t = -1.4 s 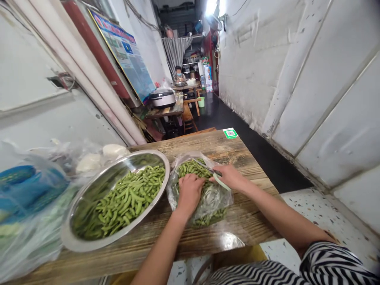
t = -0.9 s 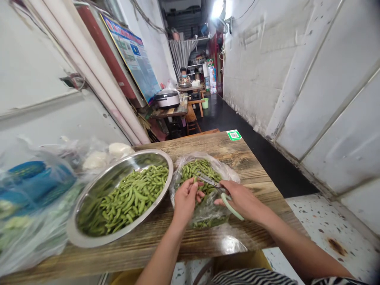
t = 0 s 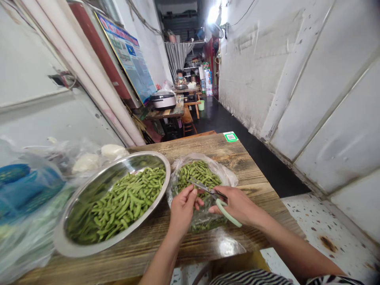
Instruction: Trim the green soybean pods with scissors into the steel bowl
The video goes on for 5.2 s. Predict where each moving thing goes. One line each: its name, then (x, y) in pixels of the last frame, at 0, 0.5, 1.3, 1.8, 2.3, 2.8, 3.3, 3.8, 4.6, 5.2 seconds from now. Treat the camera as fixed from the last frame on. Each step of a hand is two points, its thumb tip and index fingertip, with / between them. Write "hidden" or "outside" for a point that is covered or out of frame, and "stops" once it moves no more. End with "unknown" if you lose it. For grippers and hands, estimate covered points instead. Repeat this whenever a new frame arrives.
scissors with pale green handles: (216, 196) (221, 198) (218, 197) (217, 202) (229, 192) (224, 197) (219, 200) (224, 197) (222, 198) (222, 200)
small bunch of green soybean pods: (194, 188) (191, 196) (192, 192) (190, 197) hidden hidden hidden hidden hidden hidden
small bunch of green soybean pods: hidden hidden hidden hidden hidden (192, 190) (191, 193) (185, 188) (184, 196) (188, 195)
left hand: (199, 190)/(201, 190) (200, 194)/(196, 192) (197, 193)/(193, 193) (197, 195)/(195, 198) (196, 189)/(195, 186) (200, 188)/(200, 184) (200, 191)/(201, 192) (195, 184)/(193, 186) (187, 190)/(184, 189) (198, 194)/(196, 195)
right hand: (210, 210)/(217, 202) (215, 210)/(222, 202) (214, 217)/(218, 196) (210, 219)/(217, 204) (225, 197)/(230, 195) (219, 210)/(226, 202) (215, 214)/(221, 205) (218, 211)/(223, 204) (216, 209)/(223, 204) (217, 211)/(223, 203)

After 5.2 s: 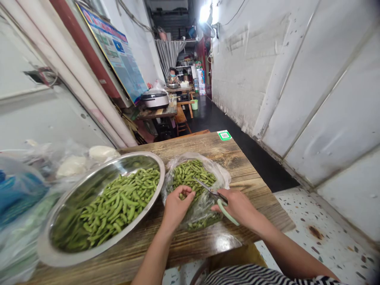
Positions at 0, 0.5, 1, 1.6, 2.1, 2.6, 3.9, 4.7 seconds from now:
small bunch of green soybean pods: (184, 194) (181, 194) (184, 196) (182, 194) (187, 191) (164, 189) hidden hidden
left hand: (193, 192)/(192, 193) (194, 190)/(192, 187) (196, 192)/(195, 189) (195, 190)/(192, 189) (193, 188)/(190, 188) (172, 184)/(168, 181) (197, 183)/(194, 177) (198, 185)/(195, 185)
right hand: (213, 208)/(218, 200) (210, 212)/(216, 202) (211, 213)/(217, 209) (211, 211)/(218, 207) (208, 214)/(214, 209) (211, 205)/(219, 205) (210, 205)/(215, 197) (210, 204)/(215, 198)

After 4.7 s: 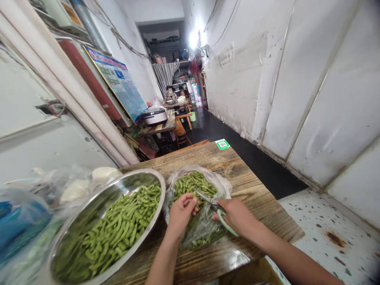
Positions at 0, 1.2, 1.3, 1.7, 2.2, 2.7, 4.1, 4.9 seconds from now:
small bunch of green soybean pods: hidden hidden hidden hidden (188, 197) (189, 200) (188, 198) (195, 208)
left hand: (199, 198)/(197, 198) (185, 194)/(184, 193) (188, 194)/(190, 192) (195, 196)/(198, 194) (195, 194)/(196, 193) (197, 199)/(198, 198) (196, 198)/(196, 199) (199, 203)/(199, 215)
right hand: (213, 217)/(218, 210) (215, 216)/(222, 216) (217, 215)/(224, 215) (219, 216)/(225, 214) (213, 221)/(217, 205) (213, 221)/(215, 202) (213, 222)/(218, 211) (214, 224)/(220, 218)

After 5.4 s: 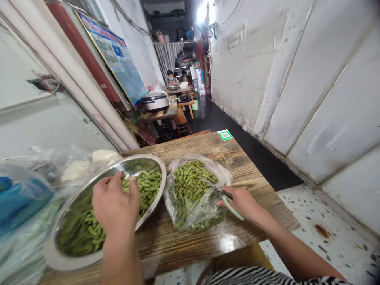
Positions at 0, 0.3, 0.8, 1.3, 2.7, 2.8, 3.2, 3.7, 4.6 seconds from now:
scissors with pale green handles: (221, 192) (221, 193) (221, 194) (218, 195) (216, 199) (216, 198) (217, 192) stops
small bunch of green soybean pods: hidden hidden (191, 188) (193, 185) (190, 185) (190, 185) (173, 182) hidden hidden
left hand: (135, 179)/(120, 172) (195, 192)/(198, 191) (197, 187)/(196, 183) (195, 187)/(194, 183) (190, 184)/(187, 184) (190, 184)/(187, 184) (176, 184)/(173, 180) (194, 180)/(196, 178) (196, 188)/(197, 186)
right hand: (218, 201)/(221, 195) (218, 202)/(221, 196) (217, 207)/(218, 194) (215, 209)/(218, 200) (214, 212)/(213, 205) (213, 212)/(214, 207) (214, 204)/(217, 204) (217, 201)/(222, 201) (214, 206)/(217, 194)

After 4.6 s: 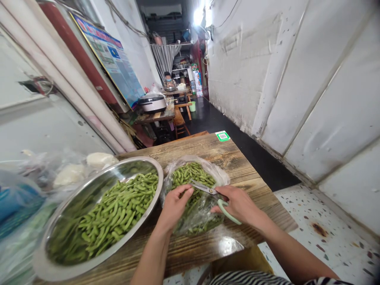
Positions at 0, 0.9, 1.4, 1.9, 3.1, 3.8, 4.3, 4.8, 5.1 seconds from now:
scissors with pale green handles: (216, 194) (214, 195) (213, 199) (224, 190) (212, 199) (211, 199) (210, 198) (218, 194) (217, 196)
small bunch of green soybean pods: hidden hidden hidden hidden (180, 191) (184, 186) (185, 187) (123, 199) hidden
left hand: (193, 190)/(195, 188) (192, 188)/(192, 184) (194, 194)/(194, 199) unknown
right hand: (212, 209)/(215, 196) (210, 209)/(214, 198) (208, 211)/(214, 204) (220, 199)/(223, 195) (207, 211)/(214, 206) (206, 213)/(211, 201) (204, 211)/(211, 204) (214, 206)/(218, 199) (214, 205)/(215, 198)

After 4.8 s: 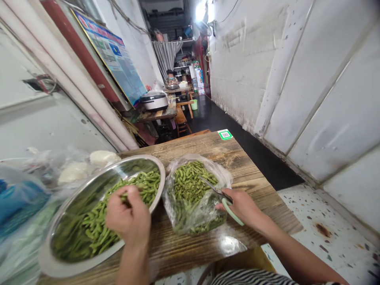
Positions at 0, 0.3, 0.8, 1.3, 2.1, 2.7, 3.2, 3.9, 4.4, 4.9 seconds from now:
scissors with pale green handles: (220, 194) (219, 196) (220, 194) (221, 189) (227, 184) (233, 178) (234, 171) (236, 162) (209, 164) (213, 163)
clear plastic bag of soybean pods: (197, 193) (197, 193) (197, 193) (197, 193) (193, 188) (193, 179) (188, 190) (196, 188) (194, 186) (192, 189)
left hand: (130, 187)/(127, 181) (183, 192)/(185, 182) (193, 196)/(198, 186) (194, 194)/(198, 185) (208, 211)/(211, 200) (192, 197)/(198, 188) (212, 214)/(216, 207) (217, 207)/(218, 206) (208, 195)/(191, 173) (216, 190)/(211, 174)
right hand: (217, 205)/(220, 198) (217, 205)/(217, 198) (216, 200)/(218, 192) (216, 195)/(221, 185) (223, 188)/(225, 181) (226, 181)/(227, 181) unknown

